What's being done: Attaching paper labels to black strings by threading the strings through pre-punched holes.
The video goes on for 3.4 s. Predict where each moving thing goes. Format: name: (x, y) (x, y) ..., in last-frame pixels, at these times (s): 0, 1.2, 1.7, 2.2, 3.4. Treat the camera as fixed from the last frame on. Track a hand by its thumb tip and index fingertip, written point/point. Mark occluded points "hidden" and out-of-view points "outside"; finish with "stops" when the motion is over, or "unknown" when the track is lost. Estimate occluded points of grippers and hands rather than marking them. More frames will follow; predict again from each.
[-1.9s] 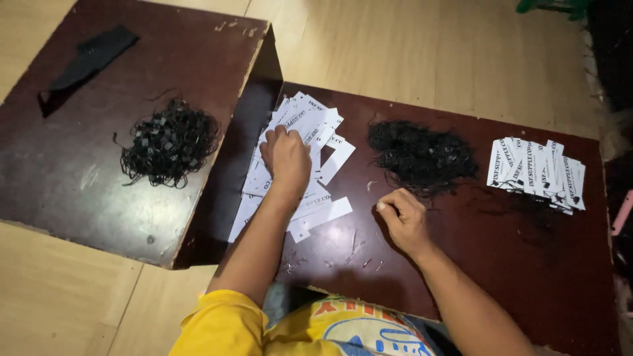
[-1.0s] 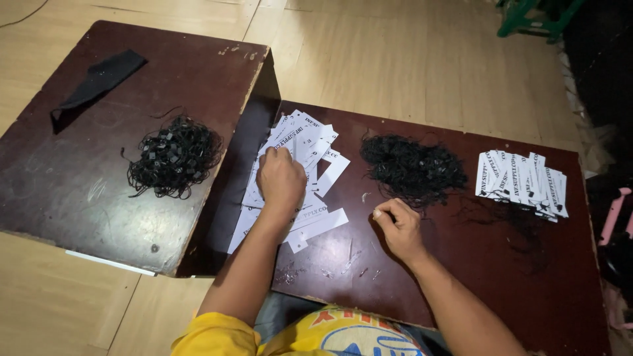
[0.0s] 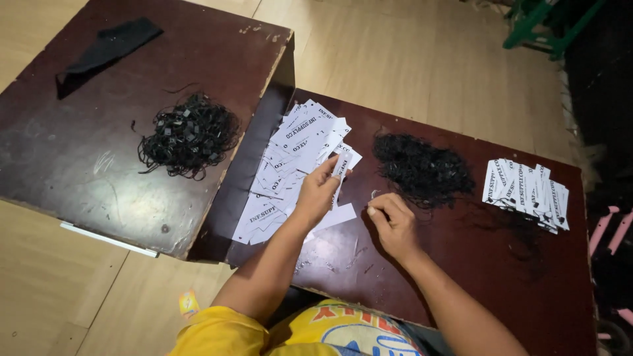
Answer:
white printed paper label: (339, 170) (370, 223) (371, 231) (370, 235) (365, 239)
left hand: (339, 183)/(345, 156) (376, 208)/(384, 198) (378, 209)/(382, 199) (371, 209)/(375, 203) (370, 211)/(368, 210)
right hand: (370, 207)/(369, 210) (384, 202)/(383, 206) (384, 206)/(381, 210) (382, 209)/(378, 213) (381, 217)/(376, 215)

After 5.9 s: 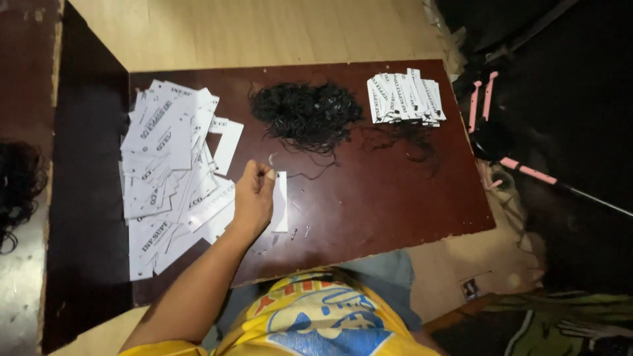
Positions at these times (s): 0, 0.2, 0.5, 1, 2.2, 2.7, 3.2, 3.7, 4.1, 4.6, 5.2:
white printed paper label: (280, 202) (285, 204) (301, 202) (339, 186) (351, 155) (346, 138) (410, 102) (427, 99) (424, 102) (427, 99) hidden
thin black string: hidden hidden (291, 210) (288, 179) (281, 196) (343, 180) (382, 145) (407, 136) hidden hidden hidden
left hand: (271, 176)/(271, 178) (278, 175)/(275, 176) (291, 173)/(290, 173) (231, 176)/(229, 179) (333, 176)/(336, 177) (343, 166)/(345, 165) (341, 183)/(341, 181) (302, 169)/(301, 163) (302, 170)/(302, 165) (303, 170)/(303, 164) (322, 177)/(313, 153)

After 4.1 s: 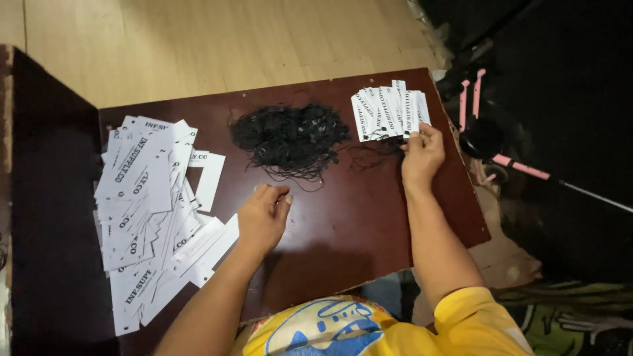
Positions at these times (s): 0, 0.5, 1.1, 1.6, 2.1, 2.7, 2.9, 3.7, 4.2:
thin black string: hidden hidden hidden hidden hidden (340, 151) (362, 147) (319, 203) (319, 195)
left hand: (288, 199)/(288, 193) (289, 198)/(288, 193) (309, 206)/(298, 182) (317, 218)/(307, 186) (315, 190)/(303, 154) (308, 170)/(308, 169) (311, 172)/(307, 174) (306, 176)/(307, 171) (313, 188)/(313, 174)
right hand: (416, 135)/(421, 126) (411, 132)/(419, 122) (332, 164)/(338, 163) (339, 161)/(346, 157) (328, 174)/(331, 174) (360, 154)/(358, 152) (388, 147)/(390, 141) (335, 196)/(325, 196) (319, 190)/(317, 184)

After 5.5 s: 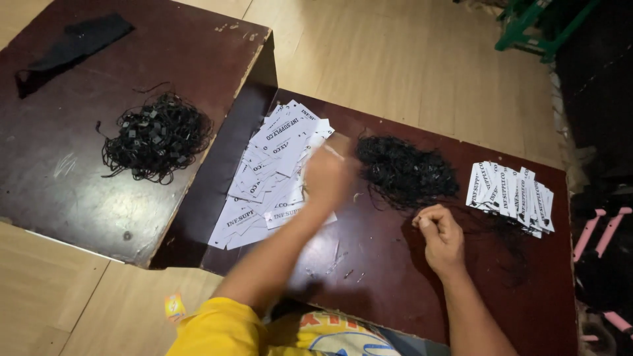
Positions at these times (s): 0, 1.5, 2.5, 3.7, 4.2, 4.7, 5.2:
white printed paper label: (332, 152) (406, 218) (400, 195) (399, 230) (393, 240) stops
left hand: (351, 165)/(343, 147) (405, 220)/(417, 210) (399, 201)/(408, 187) (407, 224)/(417, 211) (404, 218)/(408, 215) (399, 216)/(400, 220) (395, 210)/(399, 213)
right hand: (423, 217)/(419, 223) (417, 215)/(417, 219) (429, 227)/(427, 227) (425, 212)/(424, 217) (413, 218)/(411, 220) (407, 222)/(406, 222) (404, 221)/(402, 212)

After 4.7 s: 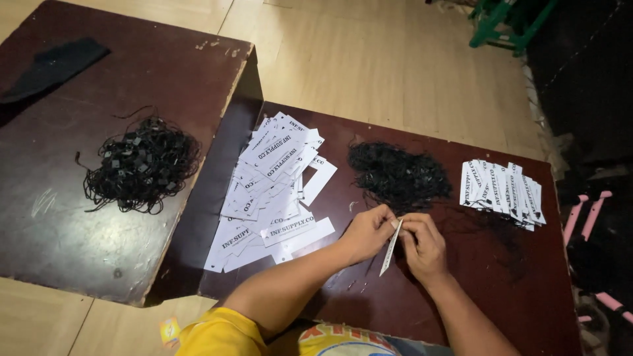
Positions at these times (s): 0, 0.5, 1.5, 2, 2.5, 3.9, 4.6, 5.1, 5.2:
white printed paper label: (391, 247) (388, 245) (438, 204) (459, 191) (488, 193) (553, 199) (560, 246) (542, 244) (542, 244)
thin black string: hidden hidden (401, 219) (392, 196) (418, 218) hidden hidden hidden hidden
left hand: (394, 222)/(395, 225) (390, 216)/(393, 218) (396, 219)/(393, 221) (334, 169)/(340, 170) (387, 217)/(386, 220) (393, 224)/(391, 226) stops
right hand: (403, 227)/(402, 228) (399, 227)/(397, 218) (419, 218)/(412, 220) (438, 209)/(433, 210) (458, 208)/(457, 205) (536, 224)/(532, 221) (551, 268)/(550, 265) (526, 263)/(536, 255) (527, 266)/(535, 257)

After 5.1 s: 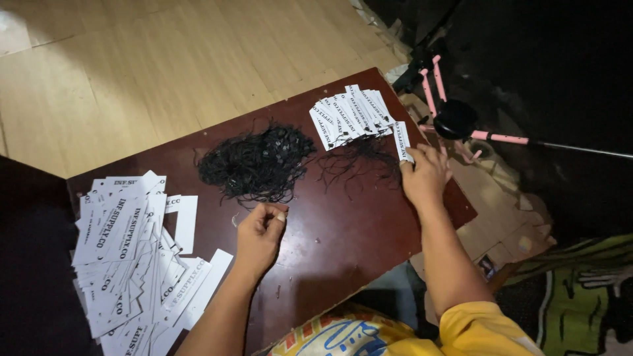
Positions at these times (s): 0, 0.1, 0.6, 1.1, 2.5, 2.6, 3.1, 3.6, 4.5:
left hand: (282, 216)/(283, 217) (282, 216)/(283, 217) (282, 218)/(282, 218) (282, 218)/(283, 219) (287, 217)/(287, 217) (277, 211)/(277, 206) (278, 213)/(270, 193) stops
right hand: (404, 162)/(408, 151) (407, 164)/(409, 153) (416, 168)/(412, 165) (430, 163)/(431, 153) (304, 184)/(297, 185) (298, 191)/(288, 191) (294, 190)/(290, 188) (289, 196)/(291, 194) (296, 188)/(300, 190)

